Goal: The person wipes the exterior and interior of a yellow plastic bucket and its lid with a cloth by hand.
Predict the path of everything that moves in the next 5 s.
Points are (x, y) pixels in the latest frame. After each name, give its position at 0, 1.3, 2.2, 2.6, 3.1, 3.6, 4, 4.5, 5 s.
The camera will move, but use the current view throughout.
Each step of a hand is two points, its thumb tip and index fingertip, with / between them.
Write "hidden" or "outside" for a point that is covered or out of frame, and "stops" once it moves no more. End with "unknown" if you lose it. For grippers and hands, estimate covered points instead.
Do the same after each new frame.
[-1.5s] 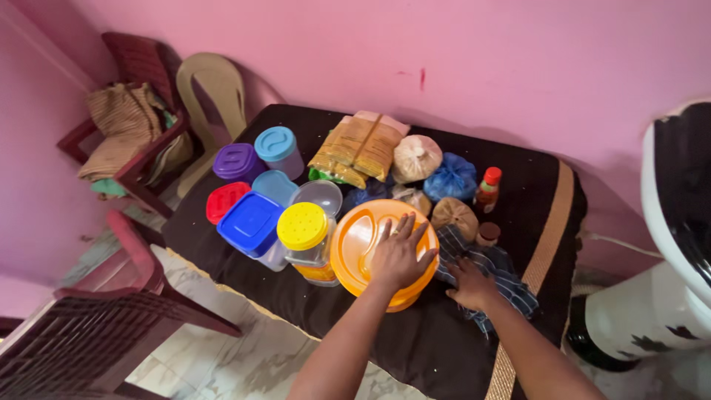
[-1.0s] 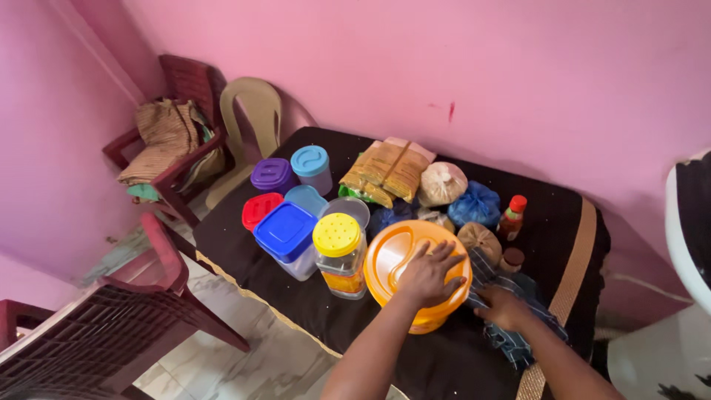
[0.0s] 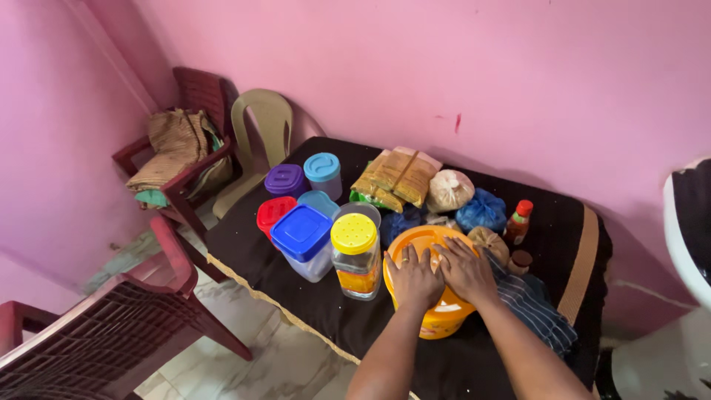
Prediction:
yellow plastic bucket: (435, 313) (454, 294) (456, 290) (456, 283) (465, 286) (454, 287) (453, 283) (449, 283) (451, 276)
round orange-yellow bucket lid: (433, 269) (435, 255) (439, 255) (441, 251) (448, 252) (454, 243) (445, 243) (440, 245) (453, 235)
left hand: (441, 264)/(425, 247) (426, 248)/(420, 248) (426, 246)/(419, 249) (406, 249)/(403, 247) (416, 255)/(394, 247) (471, 257)/(425, 231) (479, 260)/(426, 227) (474, 259)/(424, 226) (477, 260)/(430, 225)
right hand: (443, 260)/(437, 245) (433, 254)/(426, 237) (436, 275)/(421, 246) (437, 273)/(421, 245) (444, 262)/(428, 239) (449, 237)/(441, 236) (441, 237)/(441, 244) (430, 236)/(443, 251) (461, 208)/(457, 225)

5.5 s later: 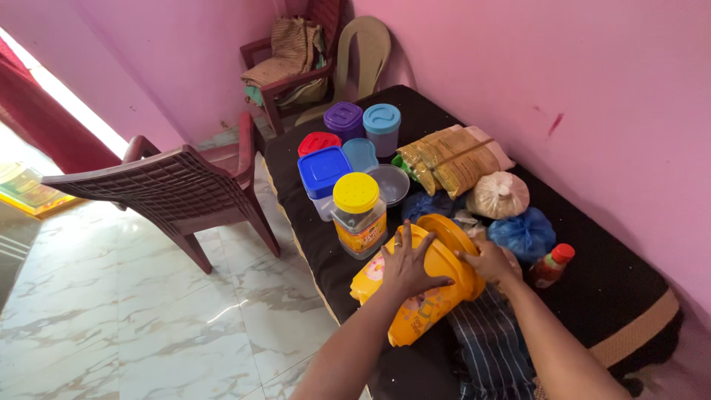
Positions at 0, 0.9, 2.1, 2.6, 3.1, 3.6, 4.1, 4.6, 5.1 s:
yellow plastic bucket: (411, 287) (397, 271) (440, 240) (462, 224) (462, 221) (414, 212) (254, 279) (123, 381) outside
round orange-yellow bucket lid: (455, 250) (444, 223) (634, 244) (608, 262) (622, 271) stops
left hand: (451, 285)/(432, 231) (378, 317)/(361, 278) (415, 283)/(402, 265) (442, 272)/(427, 251) (444, 272)/(428, 253) (401, 275)/(378, 268) (259, 351)/(220, 355) outside outside
right hand: (455, 252)/(461, 246) (461, 254)/(473, 237) (651, 247)/(668, 254) (615, 273)/(617, 275) (591, 216)/(607, 206) (465, 174)/(461, 155) (303, 230)/(296, 210) (176, 336)/(167, 310) (151, 352)/(145, 336)

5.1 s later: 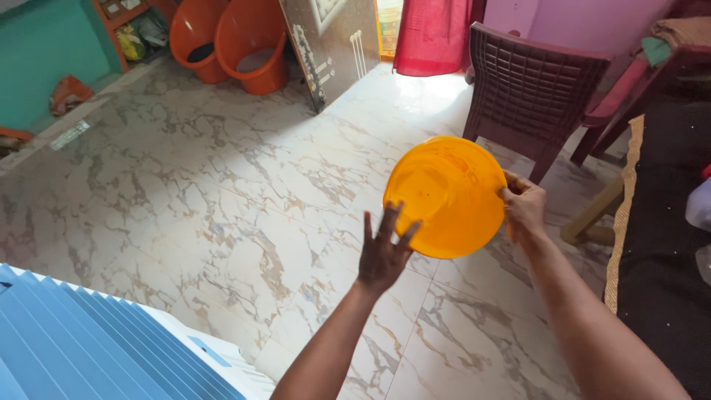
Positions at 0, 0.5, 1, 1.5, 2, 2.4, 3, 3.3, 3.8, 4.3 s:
yellow plastic bucket: (446, 198) (437, 196) (459, 177) (460, 169) (452, 189) (461, 192) (520, 224) (566, 249) outside outside
left hand: (413, 249)/(418, 221) (430, 215)/(422, 214) (389, 187)/(404, 199) (388, 183)/(405, 193) (387, 191)/(404, 205) (397, 190)/(411, 208) (479, 194)/(472, 208) (577, 248)/(565, 230) (710, 351)/outside outside
right hand: (497, 184)/(497, 171) (483, 172)/(481, 151) (554, 142)/(611, 103) (488, 172)/(509, 129) (491, 189)/(504, 163) (581, 159)/(636, 138) (588, 231)/(597, 219) (668, 277)/(705, 255) outside outside

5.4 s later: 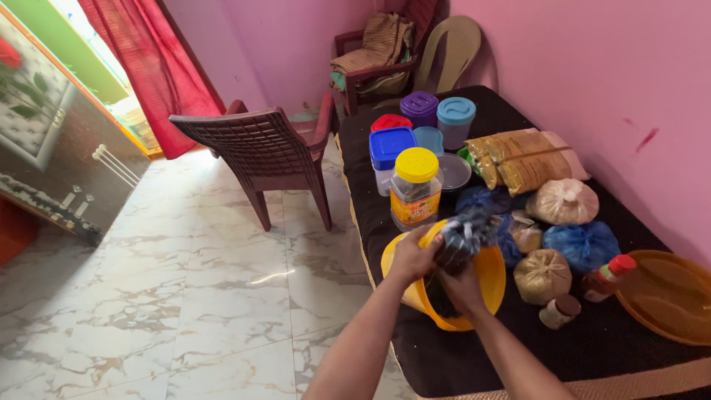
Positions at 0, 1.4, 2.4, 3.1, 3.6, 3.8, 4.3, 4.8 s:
yellow plastic bucket: (444, 280) (454, 281) (461, 278) (455, 277) (455, 280) (465, 282) (464, 280) (456, 271)
dark blue striped cloth: (464, 244) (465, 273) (482, 266) (436, 298) (482, 291) (451, 302) (496, 278) (447, 307)
left hand: (441, 237)/(433, 224) (458, 242)/(453, 228) (472, 244)/(473, 230) (447, 242)/(446, 227) (462, 245)/(459, 231) (475, 247)/(471, 232) (484, 246)/(481, 234) (461, 230)/(459, 219)
right hand: (435, 266)/(443, 250) (422, 292)/(418, 278) (430, 269)/(426, 255) (441, 253)/(445, 241) (428, 269)/(428, 257) (452, 244)/(457, 234) (437, 272)/(432, 259) (424, 272)/(422, 258)

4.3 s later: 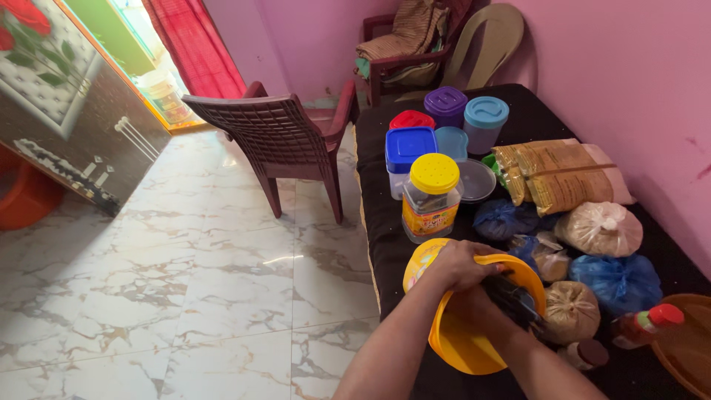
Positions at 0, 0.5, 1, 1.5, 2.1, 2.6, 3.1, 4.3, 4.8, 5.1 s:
yellow plastic bucket: (474, 306) (466, 295) (465, 295) (477, 305) (463, 307) (456, 302) (459, 301) (473, 291) stops
dark blue striped cloth: (511, 300) (452, 324) (476, 305) (469, 321) (444, 346) (529, 368) (452, 328) (481, 316) (521, 298) (503, 290)
left hand: (502, 270)/(500, 255) (476, 250)/(476, 236) (478, 252)/(469, 237) (498, 269)/(497, 249) (463, 276)/(463, 254) (456, 259)/(443, 243) (450, 247)/(449, 245) (468, 254)/(475, 235) (475, 253)/(482, 237) (479, 254)/(485, 237)
right hand: (446, 283)/(442, 268) (431, 282)/(431, 265) (421, 285)/(422, 267) (454, 269)/(463, 254) (417, 303)/(416, 282) (504, 322)/(503, 311) (445, 299)/(436, 282) (428, 257)/(438, 244) (437, 281)/(437, 258) (430, 274)/(432, 254)

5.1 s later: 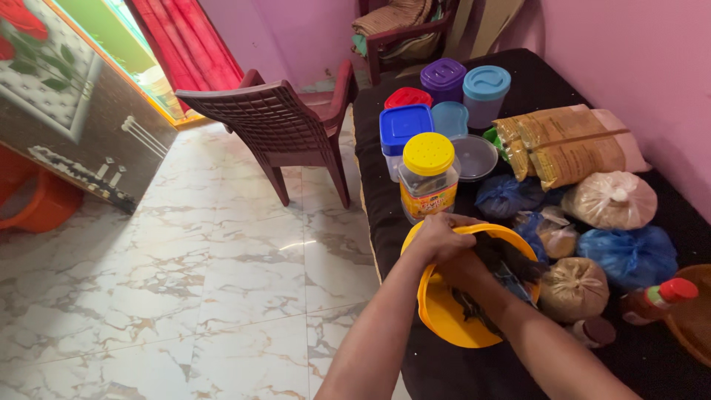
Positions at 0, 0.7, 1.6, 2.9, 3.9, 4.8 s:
yellow plastic bucket: (471, 281) (464, 279) (456, 293) (453, 288) (419, 267) (465, 283)
dark blue striped cloth: (505, 272) (456, 319) (531, 302) (521, 399) (463, 284) (458, 318)
left hand: (474, 238)/(479, 220) (456, 239)/(465, 220) (471, 257)/(481, 235) (446, 245)/(453, 228) (435, 207)/(447, 215) (475, 241)/(476, 227)
right hand: (430, 260)/(431, 240) (418, 281)/(419, 272) (452, 265)/(457, 257) (525, 358)/(535, 334) (489, 244)/(501, 226) (443, 239)/(443, 231)

